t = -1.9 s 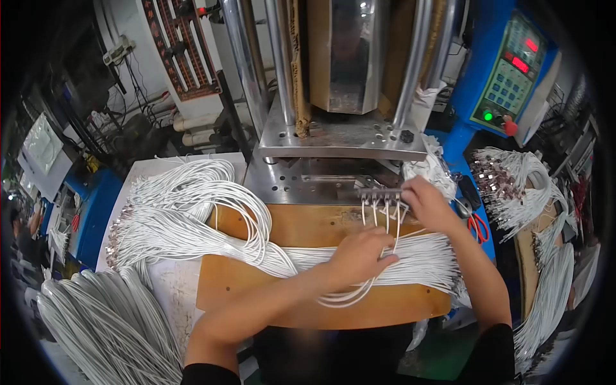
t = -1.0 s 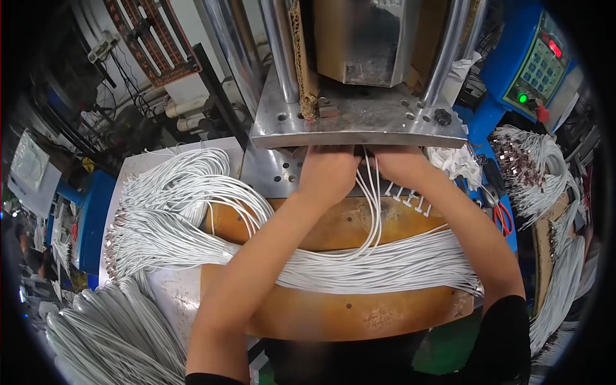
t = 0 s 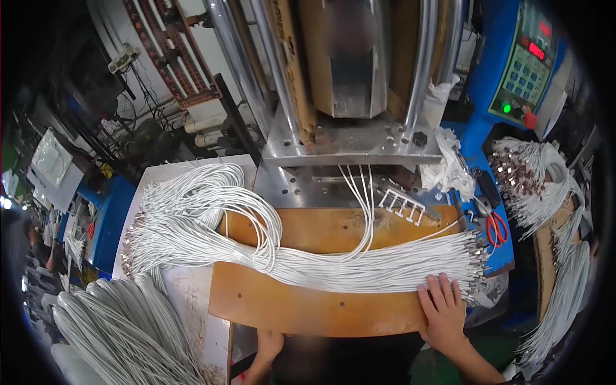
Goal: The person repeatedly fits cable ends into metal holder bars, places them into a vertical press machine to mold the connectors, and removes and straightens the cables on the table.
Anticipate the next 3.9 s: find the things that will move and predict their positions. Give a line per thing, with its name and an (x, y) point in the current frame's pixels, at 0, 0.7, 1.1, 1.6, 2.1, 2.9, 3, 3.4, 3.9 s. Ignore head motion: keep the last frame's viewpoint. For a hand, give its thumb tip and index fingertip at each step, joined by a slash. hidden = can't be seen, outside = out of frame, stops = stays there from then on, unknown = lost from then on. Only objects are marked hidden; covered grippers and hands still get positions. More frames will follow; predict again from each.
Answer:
metal holder bar: (405, 197) (405, 197) (405, 197) (405, 197) (405, 197) (405, 197) (405, 197) (408, 203) (397, 209)
small bunch of white cables: hidden hidden hidden hidden hidden (386, 314) (374, 312) (376, 302) (380, 302)
white plastic runner frame: (401, 207) (401, 207) (455, 227) hidden hidden hidden hidden hidden hidden
left hand: (281, 318)/(288, 320) (329, 373)/(330, 365) (415, 293)/(392, 253) (336, 282)/(335, 273) (339, 277)/(335, 277) (422, 276)/(421, 286) (420, 252)/(418, 263) (408, 244)/(411, 248) (411, 246)/(411, 248)
right hand: (423, 320)/(423, 290) (404, 316)/(410, 272) (465, 216)/(465, 218) (454, 267)/(457, 253) (474, 255)/(473, 244) (433, 260)/(422, 240) (433, 244)/(422, 223) (432, 216)/(426, 209) (424, 222)/(414, 215)

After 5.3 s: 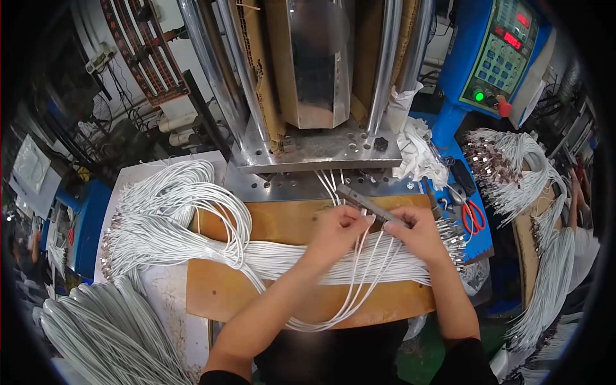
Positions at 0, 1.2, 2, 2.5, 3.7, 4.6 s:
metal holder bar: hidden hidden (339, 161) (355, 183) (375, 190) (375, 190)
metal holder bar: (373, 207) (380, 223) (380, 223) (380, 223) hidden hidden
small bunch of white cables: (333, 193) (329, 223) (326, 248) hidden hidden hidden
small bunch of white cables: (358, 291) (355, 299) (355, 299) (355, 299) (332, 230) (325, 229)
white plastic runner frame: hidden hidden (331, 169) (361, 194) stops
left hand: (369, 221)/(366, 229) (335, 193)/(337, 197) (339, 221)/(340, 233) (207, 220)/(217, 231) (329, 182)/(326, 177) (285, 363)/(295, 354)
right hand: (386, 227)/(386, 219) (388, 192)/(388, 180) (354, 155)/(357, 152) (378, 194)/(389, 190) (364, 137)/(366, 128) (391, 305)/(394, 267)

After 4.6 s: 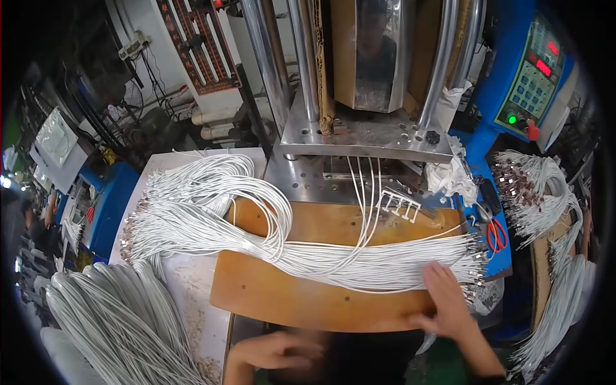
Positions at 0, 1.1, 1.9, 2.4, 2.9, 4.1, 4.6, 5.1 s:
small bunch of white cables: hidden hidden hidden hidden hidden (386, 310) (379, 299) (380, 303)
left hand: (308, 362)/(319, 354) (320, 370)/(334, 359) (336, 282)/(339, 268) (345, 273)/(341, 272) (345, 267)/(341, 266) (441, 251)/(438, 261) (413, 229)/(412, 237) (414, 247)/(418, 240)
right hand: (418, 312)/(426, 274) (412, 312)/(425, 264) (495, 289)/(497, 282) (430, 271)/(433, 261) (486, 259)/(488, 242) (452, 231)/(438, 224) (422, 222)/(415, 222) (426, 221)/(416, 218)

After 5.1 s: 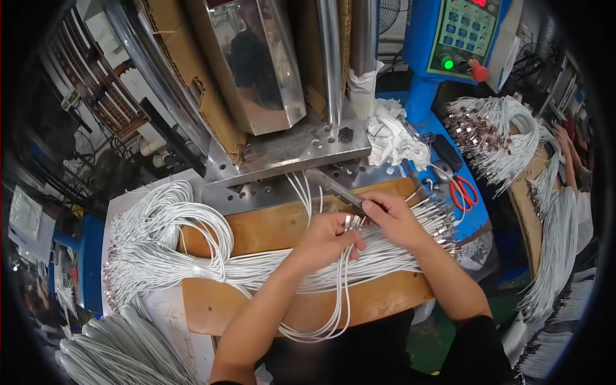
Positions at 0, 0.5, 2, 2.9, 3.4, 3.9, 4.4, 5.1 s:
metal holder bar: (342, 193) (339, 194) (350, 199) (369, 223) (369, 223) (369, 223) (356, 213) hidden
metal holder bar: hidden hidden hidden hidden hidden (334, 179) (347, 184) (347, 184)
small bunch of white cables: (308, 202) (308, 202) (308, 202) (316, 210) (303, 228) (138, 213) hidden hidden
small bunch of white cables: (342, 298) (343, 300) (350, 291) (355, 303) (355, 303) (355, 303) (346, 299) (310, 229)
left hand: (360, 235)/(365, 225) (355, 231)/(362, 227) (334, 213)/(337, 220) (309, 182)/(315, 175) (298, 196)/(312, 197) (140, 220)/(159, 232) (302, 227)/(295, 212) (299, 176)/(294, 181)
right hand: (364, 204)/(354, 202) (364, 203)/(355, 199) (365, 219)/(363, 209) (322, 130)/(323, 122) (320, 144)/(325, 134) (354, 185)/(369, 186) (396, 238)/(406, 233) (337, 124)/(340, 119)

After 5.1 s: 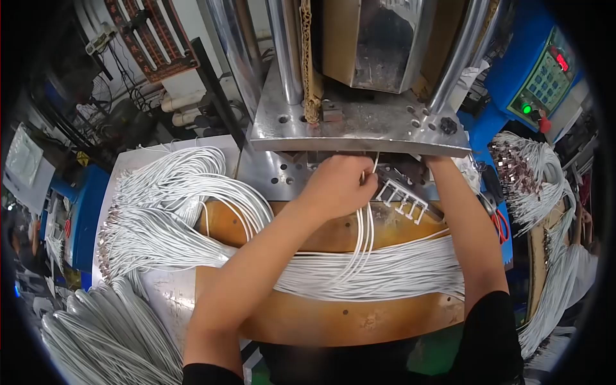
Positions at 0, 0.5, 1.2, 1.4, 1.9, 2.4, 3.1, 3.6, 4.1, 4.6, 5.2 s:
metal holder bar: (408, 191) (408, 191) (408, 191) (408, 191) (408, 191) (408, 191) (408, 191) (408, 191) (408, 191) (408, 191) (419, 205)
small bunch of white cables: (365, 236) (369, 238) (386, 269) stops
small bunch of white cables: hidden hidden hidden hidden hidden hidden hidden hidden hidden (389, 334) (376, 314)
left hand: (374, 178)/(363, 181) (352, 166)/(352, 147) (310, 361)/(316, 355) (278, 324)/(284, 323) (280, 320)/(292, 322) (418, 342)/(417, 314) (336, 295)/(332, 278) (343, 295)/(340, 286) (331, 289)/(333, 279) (430, 304)/(431, 305) (414, 234)/(416, 240)
right hand: (403, 127)/(404, 122) (370, 159)/(364, 142) (419, 333)/(423, 301) (428, 321)/(434, 292) (426, 323)/(434, 294) (403, 229)/(411, 203) (496, 274)/(497, 267) (454, 265)/(455, 258) (436, 283)/(440, 267) (455, 246)/(459, 219) (427, 228)/(421, 216)

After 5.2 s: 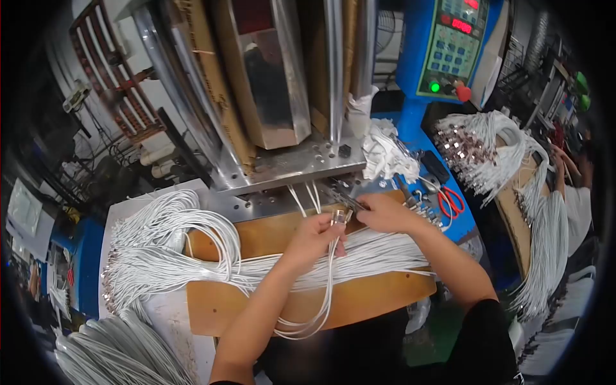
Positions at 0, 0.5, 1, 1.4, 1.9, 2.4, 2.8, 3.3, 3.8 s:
metal holder bar: (348, 200) (337, 201) (335, 209) (340, 204) (345, 209) (345, 213) (365, 227) stops
small bunch of white cables: (308, 204) (308, 204) (308, 204) (308, 204) (308, 204) (308, 204) (308, 204) (323, 228) (318, 282)
small bunch of white cables: (327, 294) (334, 295) (336, 294) (336, 285) (340, 286) (342, 290) stops
left hand: (342, 222)/(347, 227) (354, 236)/(355, 238) (351, 233)/(350, 241) (344, 226)/(345, 235) (337, 220)/(341, 228) (335, 222)/(336, 232) (287, 199)/(284, 189) (307, 190)/(317, 192) (318, 280)/(322, 286)
right hand: (356, 216)/(351, 208) (359, 212)/(349, 206) (359, 218)/(350, 213) (359, 216)/(353, 211) (357, 227)/(354, 217) (358, 228)/(358, 219) (361, 198)/(363, 192) (324, 150)/(326, 137) (332, 188)/(340, 188)

